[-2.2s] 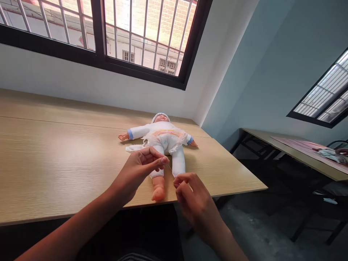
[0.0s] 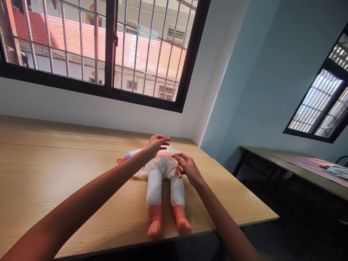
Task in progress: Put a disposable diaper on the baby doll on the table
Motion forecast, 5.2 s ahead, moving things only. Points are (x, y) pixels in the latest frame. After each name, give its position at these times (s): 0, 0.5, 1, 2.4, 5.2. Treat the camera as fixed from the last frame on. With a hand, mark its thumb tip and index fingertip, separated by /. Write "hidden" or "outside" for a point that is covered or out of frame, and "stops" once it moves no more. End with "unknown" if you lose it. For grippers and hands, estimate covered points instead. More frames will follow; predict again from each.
left hand: (170, 137)/(170, 137) (179, 142)/(178, 142) (179, 142)/(179, 143) (169, 149)/(169, 149) (178, 244)/outside
right hand: (174, 155)/(171, 159) (185, 148)/(181, 150) (187, 149)/(182, 153) (171, 183)/(171, 191) (190, 217)/(182, 228)

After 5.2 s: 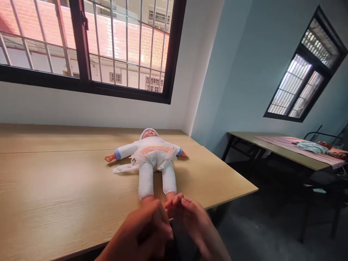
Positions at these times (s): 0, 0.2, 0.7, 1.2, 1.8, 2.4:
left hand: (168, 226)/(156, 245) (150, 174)/(146, 177) (137, 148)/(140, 149) (138, 152)/(140, 152) (133, 151)/(134, 152) (125, 148)/(126, 148)
right hand: (180, 201)/(173, 211) (181, 173)/(177, 173) (165, 142)/(167, 139) (167, 144)/(169, 143) (171, 144)/(173, 144) (154, 152)/(153, 146)

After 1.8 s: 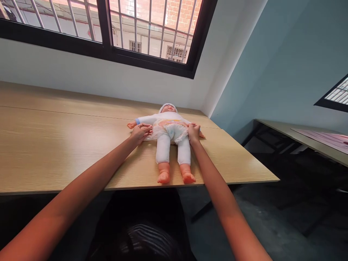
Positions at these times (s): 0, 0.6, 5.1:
left hand: (151, 123)/(152, 124) (144, 119)/(144, 120) unknown
right hand: (189, 121)/(191, 122) (172, 125)/(171, 119) unknown

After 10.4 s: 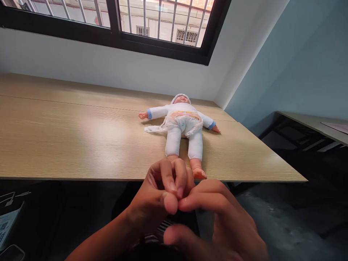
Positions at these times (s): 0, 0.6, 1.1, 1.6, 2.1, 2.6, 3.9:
thin white thread: hidden hidden (189, 193) (197, 192) (198, 182) (188, 176) (195, 215)
left hand: (180, 206)/(164, 199) (194, 177)/(188, 181) (188, 183)/(176, 189) (170, 161)/(177, 168) (196, 187)/(193, 193) (175, 173)/(176, 178) (191, 205)/(187, 219)
right hand: (167, 202)/(176, 190) (192, 183)/(186, 189) (195, 190)/(190, 198) (209, 181)/(209, 185) (210, 179)/(211, 182) (202, 183)/(202, 180) (225, 209)/(221, 227)

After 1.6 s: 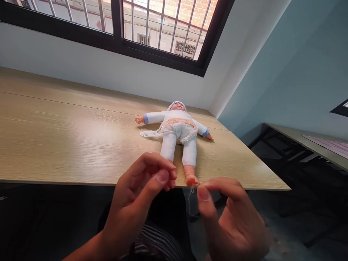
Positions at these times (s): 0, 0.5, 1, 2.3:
thin white thread: (191, 197) (192, 188) (183, 182) (189, 219)
left hand: (167, 166)/(173, 173) (190, 192)/(188, 198) (171, 178)/(172, 183) (185, 210)/(182, 223)
right hand: (203, 187)/(202, 190) (203, 185)/(204, 187) (195, 189)/(195, 186) (216, 212)/(213, 230)

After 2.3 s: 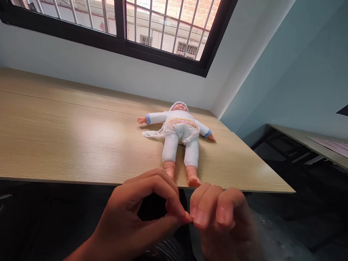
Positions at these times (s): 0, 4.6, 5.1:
left hand: (188, 211)/(184, 224) (190, 213)/(162, 216) (180, 190)/(163, 202)

